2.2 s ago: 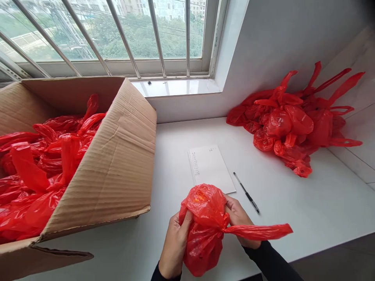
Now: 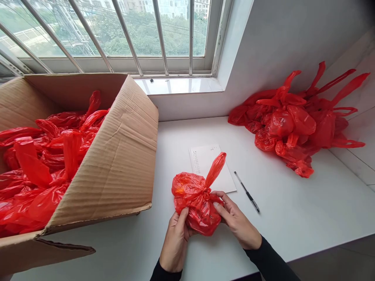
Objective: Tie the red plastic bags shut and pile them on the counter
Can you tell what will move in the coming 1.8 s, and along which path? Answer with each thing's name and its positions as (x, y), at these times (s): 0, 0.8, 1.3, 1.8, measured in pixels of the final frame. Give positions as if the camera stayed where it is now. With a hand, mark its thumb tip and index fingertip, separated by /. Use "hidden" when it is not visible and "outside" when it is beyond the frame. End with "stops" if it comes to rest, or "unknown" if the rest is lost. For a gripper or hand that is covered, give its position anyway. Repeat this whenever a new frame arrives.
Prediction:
left hand: (191, 206)/(194, 205) (190, 204)/(195, 213) (192, 207)/(192, 201) (199, 214)/(196, 201)
right hand: (217, 201)/(210, 196) (213, 212)/(208, 200) (215, 202)/(207, 202) (208, 209)/(207, 205)

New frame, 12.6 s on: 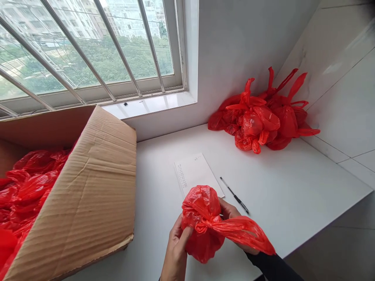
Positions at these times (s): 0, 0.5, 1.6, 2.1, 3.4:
knotted red plastic bag: (203, 222) (205, 229) (196, 219) (203, 216) (200, 208)
left hand: (193, 224)/(197, 212) (196, 218)/(200, 207) (191, 214)/(189, 204) (203, 223)/(206, 214) (199, 219)/(204, 223)
right hand: (210, 222)/(205, 207) (211, 216)/(207, 208) (205, 229)/(200, 203) (210, 213)/(204, 213) (210, 216)/(206, 219)

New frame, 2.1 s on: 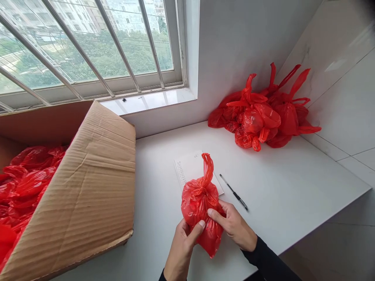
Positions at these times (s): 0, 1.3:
knotted red plastic bag: (202, 212) (199, 205)
left hand: (202, 219)/(205, 210) (198, 215)/(203, 219)

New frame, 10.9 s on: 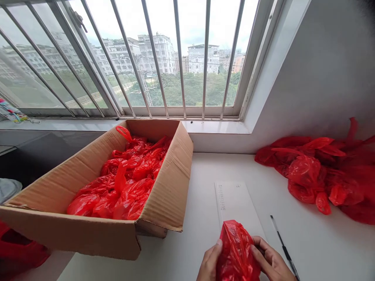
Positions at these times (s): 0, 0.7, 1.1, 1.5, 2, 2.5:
knotted red plastic bag: (237, 254) (239, 261) (237, 258) (236, 257) (241, 255) (241, 255)
left hand: (220, 243)/(230, 243) (238, 250)/(240, 236) (230, 244)/(236, 237) (231, 243)/(236, 238) (237, 247)/(239, 237) (238, 251)/(236, 231)
right hand: (250, 243)/(243, 245) (248, 242)/(242, 226) (245, 244)/(236, 231) (246, 242)/(237, 224) (258, 234)/(248, 221) (257, 243)/(248, 220)

